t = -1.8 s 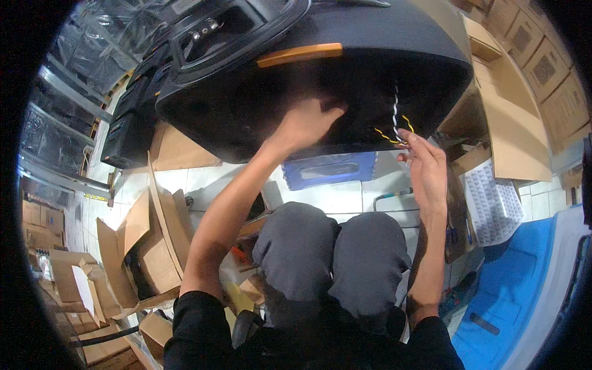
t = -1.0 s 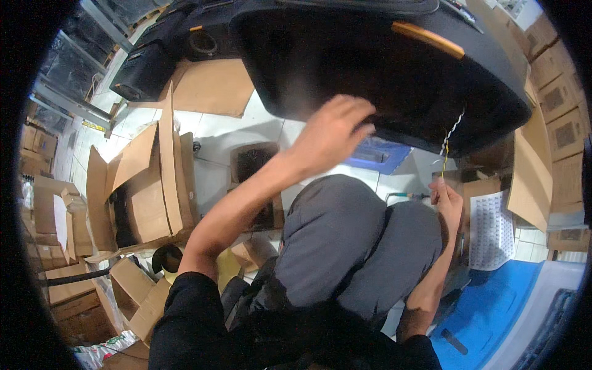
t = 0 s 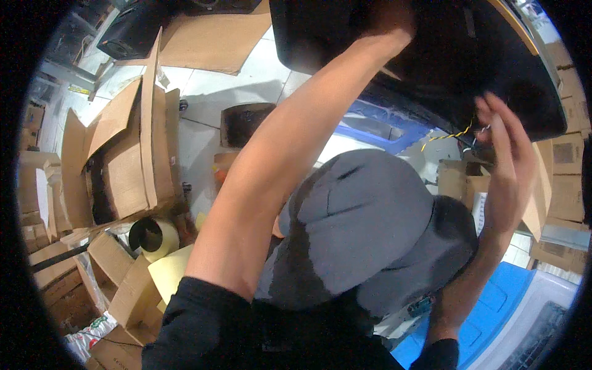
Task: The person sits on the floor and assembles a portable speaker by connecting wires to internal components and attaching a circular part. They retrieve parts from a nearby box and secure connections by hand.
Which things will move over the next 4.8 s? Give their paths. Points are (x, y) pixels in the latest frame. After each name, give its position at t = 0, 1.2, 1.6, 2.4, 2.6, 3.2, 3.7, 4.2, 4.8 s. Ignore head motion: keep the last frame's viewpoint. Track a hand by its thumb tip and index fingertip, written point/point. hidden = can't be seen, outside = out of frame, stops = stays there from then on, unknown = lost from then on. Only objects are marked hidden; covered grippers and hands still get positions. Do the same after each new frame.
red and black twisted wire: hidden hidden hidden (450, 69) (446, 21) (415, 26) (449, 52) (398, 4) outside
left hand: (398, 11)/outside (425, 29)/(432, 16) (450, 41)/(450, 33) (416, 59)/(414, 33) (438, 109)/(481, 87) (446, 129)/(453, 121) (476, 165)/(468, 149) (409, 81)/(424, 83) (358, 31)/(373, 37)
right hand: (496, 119)/(489, 104) (465, 35)/(463, 26) (435, 56)/(439, 40) (458, 151)/(442, 135) (462, 118)/(448, 115) (473, 132)/(466, 139) (496, 167)/(489, 169) (507, 205)/(504, 200) (397, 238)/(392, 240)

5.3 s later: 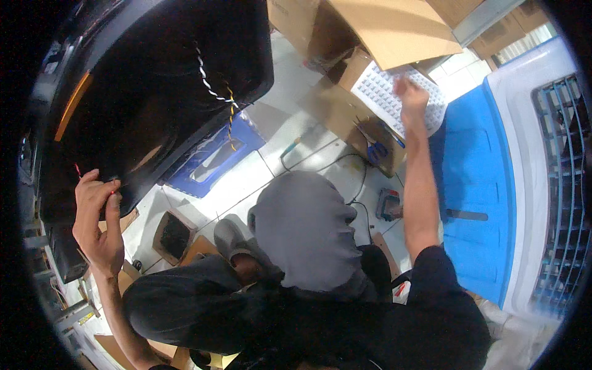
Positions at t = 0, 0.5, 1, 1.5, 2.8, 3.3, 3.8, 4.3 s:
red and black twisted wire: (79, 171) (125, 157) (137, 152) (137, 152) (137, 152) (137, 152) (137, 152) (134, 137)
yellow and black twisted wire: (231, 116) (231, 116) (243, 101) (243, 145) (231, 111) (224, 111) (192, 129) (160, 161)
left hand: (111, 195)/(113, 185) (164, 201)/(164, 188) (247, 113)/(242, 104) (231, 101)/(236, 107) (241, 124)/(244, 134) (247, 149)/(241, 156) (203, 165)/(199, 160) (169, 171)/(168, 163)
right hand: (402, 80)/(396, 82) (343, 99)/(340, 98) (250, 126)/(251, 130) (269, 142)/(262, 150) (397, 96)/(390, 103) (426, 59)/(416, 50) (381, 113)/(369, 114) (353, 38)/(329, 48)

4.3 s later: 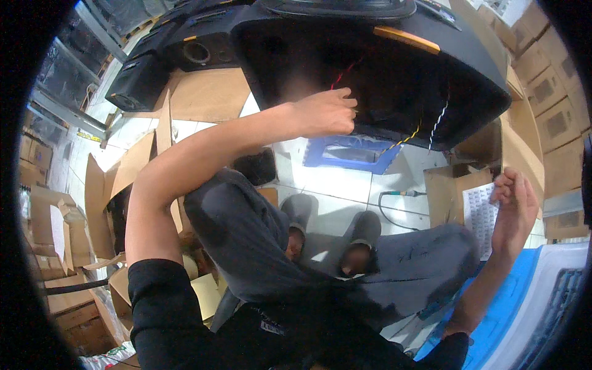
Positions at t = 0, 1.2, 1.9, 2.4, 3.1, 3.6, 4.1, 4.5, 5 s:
red and black twisted wire: (337, 81) (377, 86) (372, 77) (360, 65) outside outside outside outside outside
left hand: (333, 129)/(338, 123) (373, 98)/(372, 94) (371, 89)/(370, 85) (361, 85)/(354, 66) outside outside outside outside outside
right hand: (516, 174)/(502, 167) (393, 80)/(387, 85) (404, 96)/(398, 94) (406, 66)/(403, 64) outside outside outside (376, 9)/outside outside

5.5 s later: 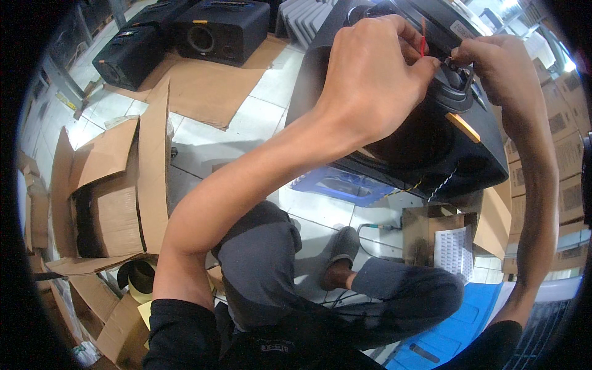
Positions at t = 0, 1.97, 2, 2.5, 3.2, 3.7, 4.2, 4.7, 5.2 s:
red and black twisted wire: (423, 46) (426, 51) (425, 50) (426, 47) (430, 50) (428, 50) (427, 56) (454, 74) (449, 71)
left hand: (431, 64)/(416, 53) (434, 68)/(416, 54) (433, 67)/(416, 54) (432, 64)/(416, 53) (436, 67)/(418, 50) (431, 67)/(414, 52) (427, 71)/(413, 56) (438, 85)/(444, 74) (439, 84)/(445, 70)
right hand: (457, 49)/(457, 61) (467, 69)/(462, 59) (463, 68)/(460, 58) (456, 50)/(466, 63) (462, 71)/(463, 56) (459, 65)/(459, 52) (450, 71)/(455, 56) (483, 77)/(478, 47) (469, 73)/(463, 61)

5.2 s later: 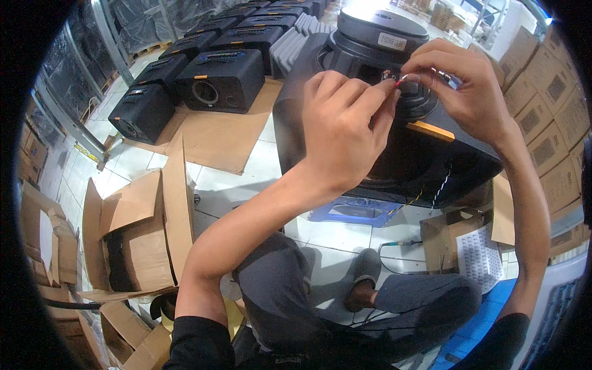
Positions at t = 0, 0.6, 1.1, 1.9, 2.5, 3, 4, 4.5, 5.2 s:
red and black twisted wire: (398, 83) (401, 78) (407, 81) (412, 76) (414, 80) (411, 78) (401, 86) (401, 97) (401, 95)
left hand: (390, 100)/(391, 85) (394, 104)/(397, 83) (398, 109)/(398, 84) (405, 105)/(405, 90) (404, 112)/(401, 92) (400, 107)/(404, 90) (394, 122)/(406, 94) (384, 98)/(378, 86) (391, 101)/(380, 97)
right hand: (420, 78)/(410, 68) (419, 76)/(417, 68) (418, 99)/(420, 86) (415, 74)/(418, 66) (413, 66)/(423, 79) (416, 81)/(415, 70) (405, 77)/(400, 62) (408, 75)/(398, 63) (409, 90)/(398, 69)

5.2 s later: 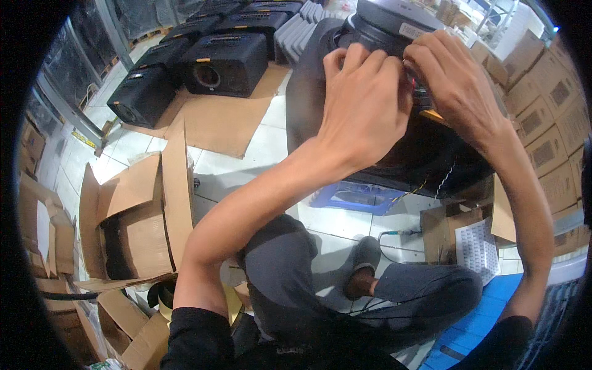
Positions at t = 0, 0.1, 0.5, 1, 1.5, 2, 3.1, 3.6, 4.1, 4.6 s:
red and black twisted wire: (413, 83) (408, 84) (409, 82) (398, 98) (398, 98) hidden hidden hidden hidden hidden
left hand: (405, 87)/(395, 82) (404, 86)/(392, 85) (401, 87)/(394, 85) (294, 193)/(293, 190) (281, 180)/(283, 181) (206, 273)/(210, 279) (143, 275)/(149, 278) (125, 239)/(113, 245) (123, 249)/(111, 243) (118, 245)/(115, 246)
right hand: (422, 78)/(414, 57) (420, 79)/(415, 59) (416, 68)/(416, 53) (459, 207)/(464, 193) (441, 249)/(442, 241) (443, 240)/(440, 236) (436, 240)/(436, 233) (439, 242)/(441, 235) (458, 244)/(456, 245) (459, 243)/(455, 243)

